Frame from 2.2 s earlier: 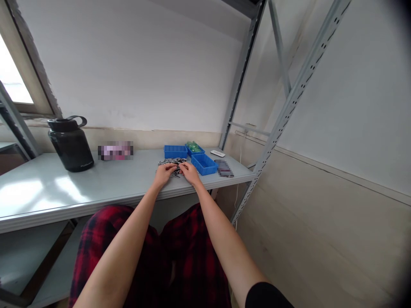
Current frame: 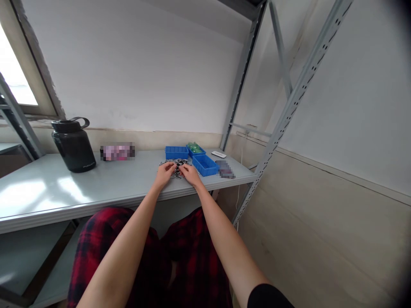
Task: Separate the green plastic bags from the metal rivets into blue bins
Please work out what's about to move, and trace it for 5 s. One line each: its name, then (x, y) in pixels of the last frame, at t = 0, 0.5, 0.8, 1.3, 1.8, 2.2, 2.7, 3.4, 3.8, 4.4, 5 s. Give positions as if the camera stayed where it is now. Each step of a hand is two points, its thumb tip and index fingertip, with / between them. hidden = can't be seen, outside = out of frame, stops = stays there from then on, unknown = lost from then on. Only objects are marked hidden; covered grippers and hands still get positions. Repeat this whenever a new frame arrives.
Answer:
thin metal rivet pin: (178, 166) (177, 166) (178, 167) (180, 166) (179, 166) (179, 166) (190, 153) hidden hidden hidden hidden
thin metal rivet pin: hidden hidden hidden hidden hidden hidden hidden hidden (182, 171) (185, 170) (177, 165)
right hand: (179, 166)/(179, 172) (179, 166)/(179, 168) (180, 167)/(179, 169) (184, 164)/(183, 167) (183, 165)/(182, 168) (182, 165)/(182, 168) (194, 153)/(192, 154) (180, 175)/(180, 175) (185, 172)/(183, 173) (187, 170)/(183, 169) (178, 166)/(176, 167)

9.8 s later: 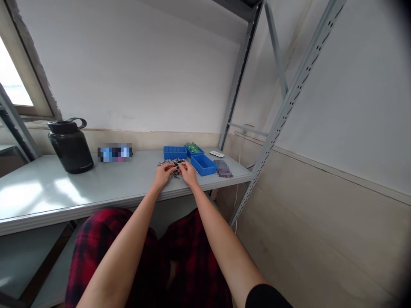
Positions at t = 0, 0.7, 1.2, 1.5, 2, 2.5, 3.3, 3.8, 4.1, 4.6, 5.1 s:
thin metal rivet pin: (178, 166) (178, 166) (177, 166) (176, 165) (175, 164) (177, 166) (179, 165) (178, 166) (178, 165) (201, 156) hidden
left hand: (176, 168)/(176, 167) (173, 166)/(174, 168) (173, 165)/(173, 166) (174, 164)/(174, 165) (174, 165)/(174, 163) (177, 170)/(177, 166) (176, 167)/(176, 170) (173, 166)/(174, 170) (169, 165)/(169, 163) stops
right hand: (180, 165)/(180, 167) (182, 164)/(181, 168) (181, 165)/(180, 169) (179, 166)/(177, 169) (176, 167)/(174, 170) (178, 166)/(177, 168) (182, 164)/(182, 165) (182, 164)/(181, 166) (181, 163)/(181, 165) (202, 156)/(201, 157) (194, 170)/(190, 171)

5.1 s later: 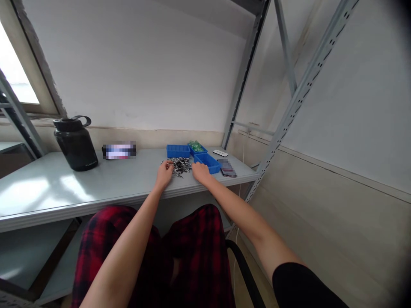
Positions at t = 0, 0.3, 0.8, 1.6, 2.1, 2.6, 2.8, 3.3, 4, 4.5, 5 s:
right hand: (197, 168)/(194, 169) (199, 170)/(195, 172) (182, 164)/(181, 163) (181, 165)/(181, 164) (182, 165)/(181, 166) (181, 165)/(180, 166) (180, 166)/(178, 167) (180, 165)/(180, 166) (185, 162)/(184, 165) stops

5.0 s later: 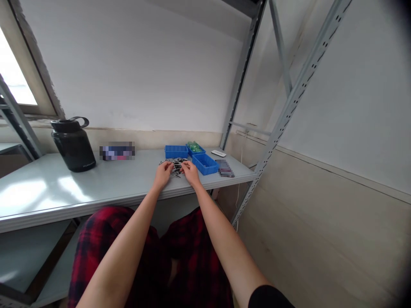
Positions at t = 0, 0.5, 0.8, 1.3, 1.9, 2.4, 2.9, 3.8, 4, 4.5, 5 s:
thin metal rivet pin: (178, 164) (182, 158) (202, 154) hidden hidden hidden hidden hidden hidden hidden hidden
right hand: (181, 164)/(181, 165) (187, 157)/(185, 157) (206, 154)/(204, 155) (177, 168)/(175, 168) (176, 169)/(173, 171) (182, 163)/(177, 159) (179, 166)/(179, 166) stops

